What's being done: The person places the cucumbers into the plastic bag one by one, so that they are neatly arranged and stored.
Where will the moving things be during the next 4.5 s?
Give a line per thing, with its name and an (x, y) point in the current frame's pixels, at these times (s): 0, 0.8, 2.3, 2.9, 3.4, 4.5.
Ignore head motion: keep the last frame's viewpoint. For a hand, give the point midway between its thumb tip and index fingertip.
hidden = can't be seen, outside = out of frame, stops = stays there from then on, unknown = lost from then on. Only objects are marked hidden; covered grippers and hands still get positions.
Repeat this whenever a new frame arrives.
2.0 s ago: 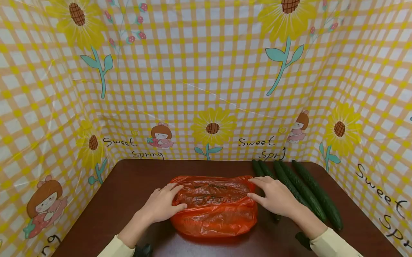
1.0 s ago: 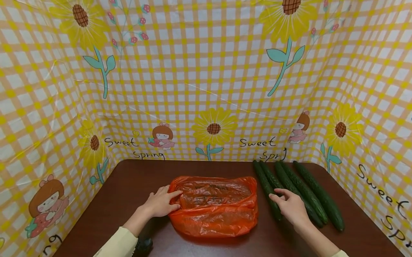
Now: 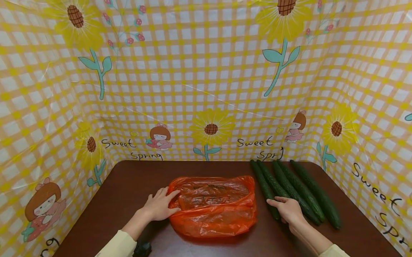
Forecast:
short dark green cucumber: (265, 189) (264, 189) (264, 188) (265, 185) (262, 178) (245, 173)
right hand: (281, 198) (279, 199) (279, 193) (282, 191) (285, 186) (273, 178)

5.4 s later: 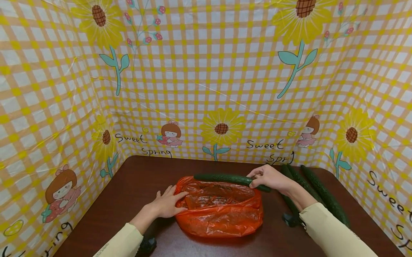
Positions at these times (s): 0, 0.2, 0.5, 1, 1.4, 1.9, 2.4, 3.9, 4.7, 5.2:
short dark green cucumber: (232, 179) (229, 181) (227, 182) (223, 181) (220, 181) stops
right hand: (257, 180) (254, 182) (251, 182) (246, 181) (243, 181) (245, 183) (245, 187) (238, 183) (240, 182) (244, 181)

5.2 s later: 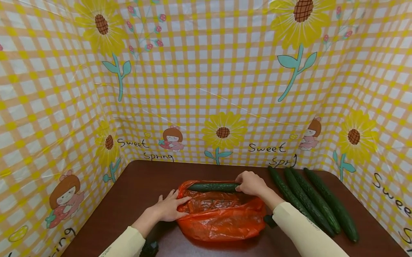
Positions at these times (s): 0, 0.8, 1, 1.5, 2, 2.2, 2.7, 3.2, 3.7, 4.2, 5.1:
long dark green cucumber: (292, 198) (292, 198) (292, 198) (292, 198) (292, 198) (292, 198) (292, 198) (291, 200) (290, 200) (289, 200) (283, 201)
right hand: (246, 185) (265, 183) (272, 185) (290, 186) (301, 191) (304, 193) (309, 201) (311, 207) (309, 209) (308, 209) (301, 212)

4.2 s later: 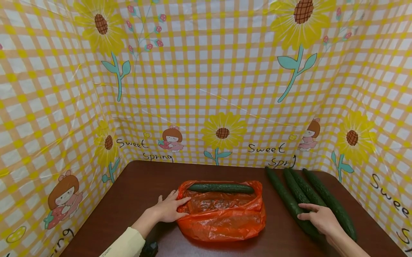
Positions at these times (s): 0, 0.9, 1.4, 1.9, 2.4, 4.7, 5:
long dark green cucumber: (288, 201) (283, 202) (282, 201) (281, 202) (282, 202) (288, 195) (289, 192)
right hand: (307, 209) (301, 212) (298, 210) (298, 209) (295, 210) (305, 202) (306, 197)

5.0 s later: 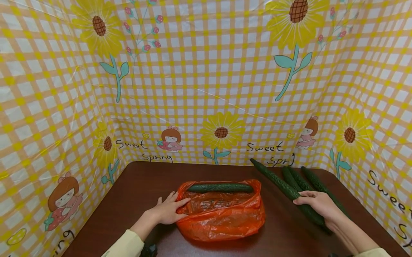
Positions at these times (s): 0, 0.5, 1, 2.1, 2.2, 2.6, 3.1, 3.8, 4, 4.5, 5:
long dark green cucumber: (288, 190) (283, 186) (274, 183) (248, 183) (245, 183) (235, 188) (230, 191) (224, 189) (223, 190) (223, 193) (222, 195)
right hand: (304, 194) (300, 190) (293, 187) (269, 184) (267, 184) (259, 188) (251, 191) (245, 189) (245, 189) (245, 193) (245, 195)

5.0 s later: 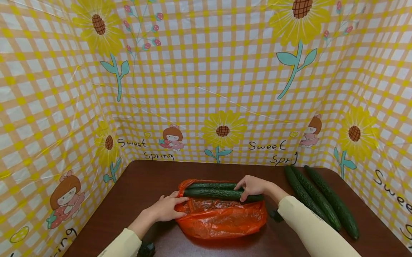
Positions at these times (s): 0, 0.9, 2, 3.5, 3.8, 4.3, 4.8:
right hand: (247, 194) (264, 200) (271, 195) (258, 194) (259, 194) (258, 192) (263, 189)

